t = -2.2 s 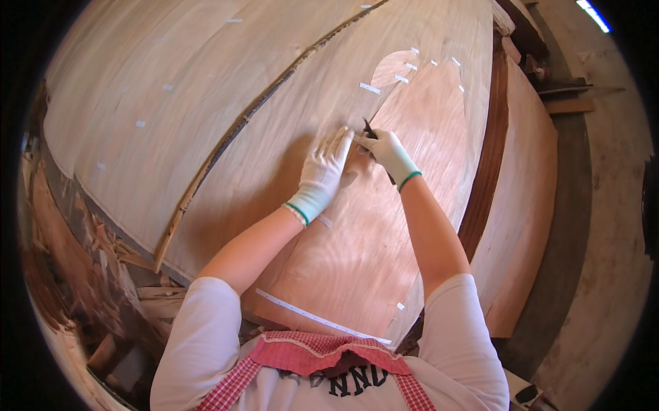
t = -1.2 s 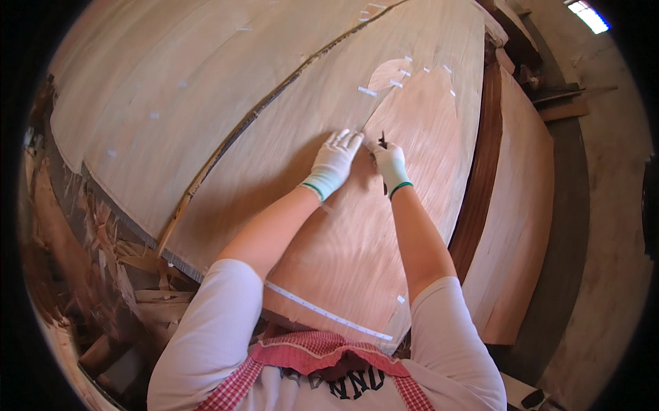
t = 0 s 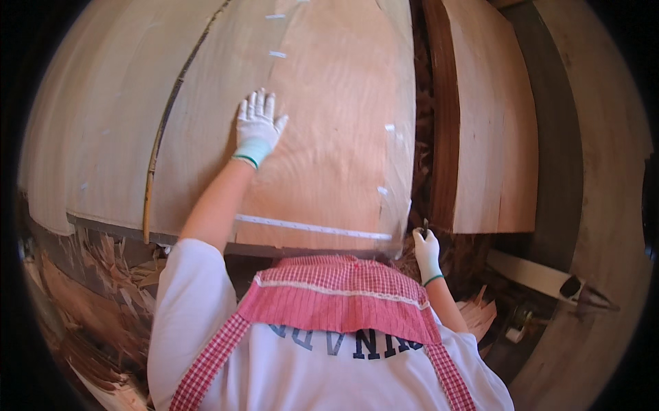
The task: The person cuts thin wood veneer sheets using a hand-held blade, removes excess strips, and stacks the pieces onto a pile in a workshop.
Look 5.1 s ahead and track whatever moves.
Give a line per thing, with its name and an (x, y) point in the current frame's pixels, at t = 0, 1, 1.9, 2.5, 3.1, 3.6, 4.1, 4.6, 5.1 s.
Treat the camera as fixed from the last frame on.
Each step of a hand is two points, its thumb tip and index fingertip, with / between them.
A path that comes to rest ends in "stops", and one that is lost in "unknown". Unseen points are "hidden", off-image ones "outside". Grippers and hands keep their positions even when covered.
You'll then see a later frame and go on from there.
black hand-held blade: (424, 232) (384, 233) (370, 226) (385, 264) (248, 218) (229, 218) (427, 236) (426, 259) (375, 275)
large pale veneer sheet with taped patch: (252, 51) (263, 63) (276, 23) outside (242, 36) (280, 12) (267, 33) (298, 27) (289, 12)
cracked pale veneer offcut: hidden hidden (372, 222) (352, 192) (349, 174) (339, 145) (383, 190) (430, 200) (380, 235)
left hand: (283, 117)/(269, 94) (374, 236)/(372, 220) (244, 145)/(241, 114) (201, 152)/(192, 86) (214, 166)/(207, 116) (226, 188)/(224, 143) (389, 254)/(403, 234) (386, 263)/(390, 240) (171, 137)/(161, 122)
right hand: (417, 229)/(417, 233) (387, 242)/(388, 236) (357, 234)/(371, 226) (386, 266)/(388, 264) (246, 235)/(242, 211) (230, 227)/(232, 216) (423, 238)/(426, 231) (424, 262)/(428, 256) (370, 273)/(371, 274)

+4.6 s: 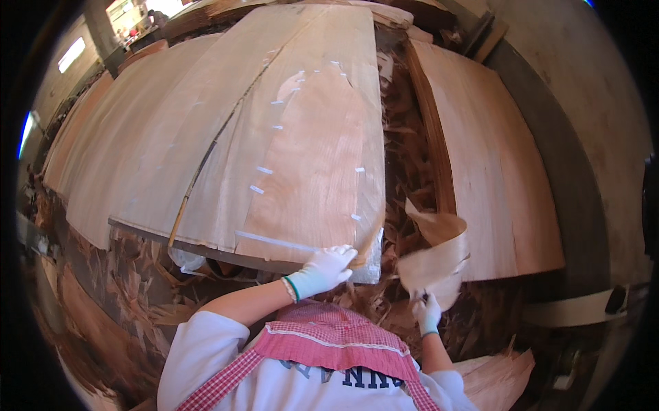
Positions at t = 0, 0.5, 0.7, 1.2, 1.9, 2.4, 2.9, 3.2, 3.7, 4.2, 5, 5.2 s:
black hand-held blade: (424, 298) (374, 320) (347, 348) (305, 360) outside outside outside outside outside outside outside outside
cracked pale veneer offcut: (437, 252) (393, 298) (315, 317) stops
bunch of reddish veneer sheets: hidden (456, 398) (456, 398) (456, 398) outside outside outside outside outside outside outside outside
left hand: (350, 271)/(354, 250) (204, 177)/(198, 167) (195, 182)/(189, 172) (203, 186)/(201, 174) (234, 224)/(240, 208) (238, 337)/(249, 337) outside/(283, 409) outside/(279, 410) outside/(284, 404) outside/(286, 406) outside outside
right hand: (422, 301)/(427, 296) (368, 318)/(371, 320) (344, 343)/(347, 348) (301, 358)/(300, 362) outside outside outside outside outside outside outside outside

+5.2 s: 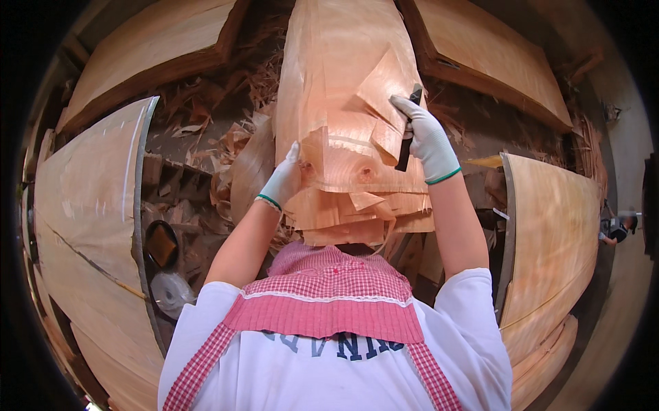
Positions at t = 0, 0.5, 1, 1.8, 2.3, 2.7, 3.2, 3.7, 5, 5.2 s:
black hand-held blade: (409, 127) (466, 107) (478, 123) (440, 167) (422, 165) (322, 180) (355, 145) (320, 166) (338, 130) (329, 140)
bunch of reddish veneer sheets: (355, 82) (389, 85) (410, 95) (379, 86) (360, 92) (361, 79) (367, 71) (362, 84) (350, 64) (353, 76)
reddish veneer sheet with a knot: (345, 159) (334, 113) (337, 101) (299, 88) (295, 79) (282, 82) (265, 90) (254, 115) (182, 168) (174, 203)
left hand: (297, 141)/(311, 158) (310, 161)/(295, 149) (305, 147)/(306, 148) (219, 64)/(227, 61) (238, 21)/(246, 24) (210, 57)/(220, 58) (185, 139)/(187, 138) (170, 132)/(171, 135) (102, 269)/(100, 269) (105, 331)/(104, 332)
right hand: (395, 95)/(404, 106) (450, 102)/(447, 106) (464, 129)/(457, 127) (426, 153)/(425, 155) (413, 166)/(427, 157) (329, 179)/(330, 171) (356, 151)/(362, 133) (328, 170)/(325, 161) (330, 134)/(335, 124) (329, 147)/(331, 130)

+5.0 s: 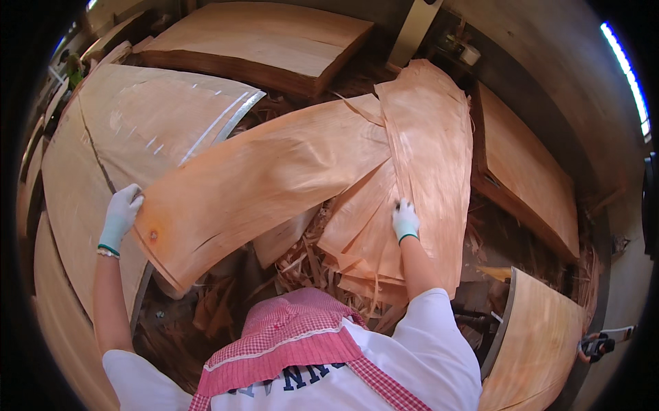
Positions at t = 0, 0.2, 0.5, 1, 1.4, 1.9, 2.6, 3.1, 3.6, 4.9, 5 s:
black hand-held blade: (397, 206) (385, 211) (379, 194) (170, 400) hidden hidden (41, 168) (67, 222) (51, 197) (50, 192) (49, 190)
bunch of reddish veneer sheets: (432, 159) (430, 169) (414, 165) (414, 165) hidden hidden hidden hidden hidden hidden hidden
reddish veneer sheet with a knot: (273, 170) (243, 192) (199, 267) outside hidden hidden (55, 304) (50, 280) (35, 245) (61, 157) (63, 158)
left hand: (135, 200)/(132, 200) (94, 255)/(92, 255) (78, 334)/(72, 325) outside unknown
right hand: (391, 207)/(397, 200) (383, 216)/(390, 203) (371, 201)/(374, 194) (171, 403)/(165, 400) unknown

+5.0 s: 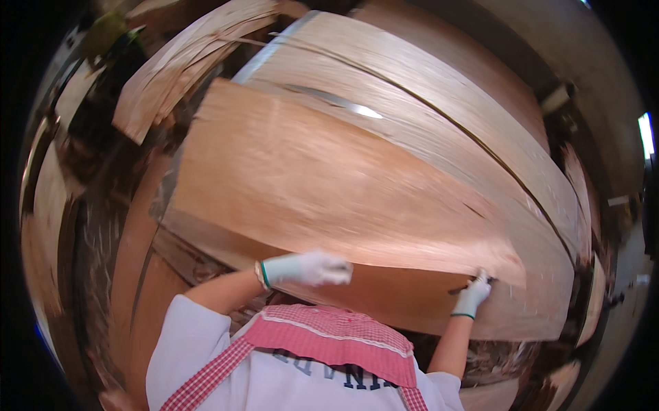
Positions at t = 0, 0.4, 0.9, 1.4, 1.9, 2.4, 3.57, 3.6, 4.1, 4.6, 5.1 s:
black hand-held blade: (470, 286) (499, 260) (555, 202) (462, 267) (443, 282) (443, 285) (447, 277) (446, 277) (446, 282) (445, 282) (417, 221)
reddish veneer sheet with a knot: (335, 190) (321, 198) (364, 118) (365, 141) (350, 168) (350, 174) (332, 172) (331, 172) (336, 169) (337, 179) (357, 182)
left hand: (341, 267)/(346, 266) (244, 228)/(250, 229) (254, 37)/(263, 37) (255, 132)/(253, 137) (245, 161)/(247, 170) (244, 160)/(243, 167) (235, 178)/(234, 183) (235, 178)/(233, 184) (234, 178)/(232, 184) (235, 176)/(229, 183) (331, 150)/(330, 141)
right hand: (483, 264)/(482, 267) (508, 239)/(506, 242) (571, 186)/(565, 186) (475, 250)/(472, 252) (454, 267)/(450, 269) (453, 271)/(450, 272) (454, 266)/(450, 270) (453, 266)/(449, 270) (453, 268)/(449, 271) (453, 274)/(449, 278) (417, 214)/(419, 214)

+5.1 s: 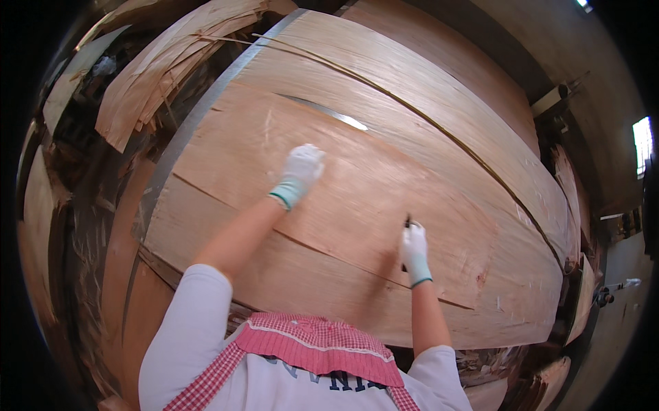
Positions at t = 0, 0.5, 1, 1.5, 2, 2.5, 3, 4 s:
black hand-held blade: (407, 238) (394, 168) (442, 256) (427, 202) (226, 226) (248, 191) (185, 179) (427, 243)
reddish veneer sheet with a knot: (345, 195) (300, 184) stops
left hand: (318, 165)/(316, 155) (349, 145)/(345, 133) (341, 144)/(339, 130) (406, 213)/(410, 206) (387, 306)/(385, 304) (174, 174)/(172, 163) (177, 178)/(178, 169) (271, 199)/(273, 180)
right hand: (406, 231)/(408, 230) (389, 168)/(395, 171) (438, 257)/(441, 257) (419, 216)/(420, 197) (241, 233)/(240, 223) (246, 196)/(257, 196) (192, 185)/(200, 185) (431, 248)/(434, 248)

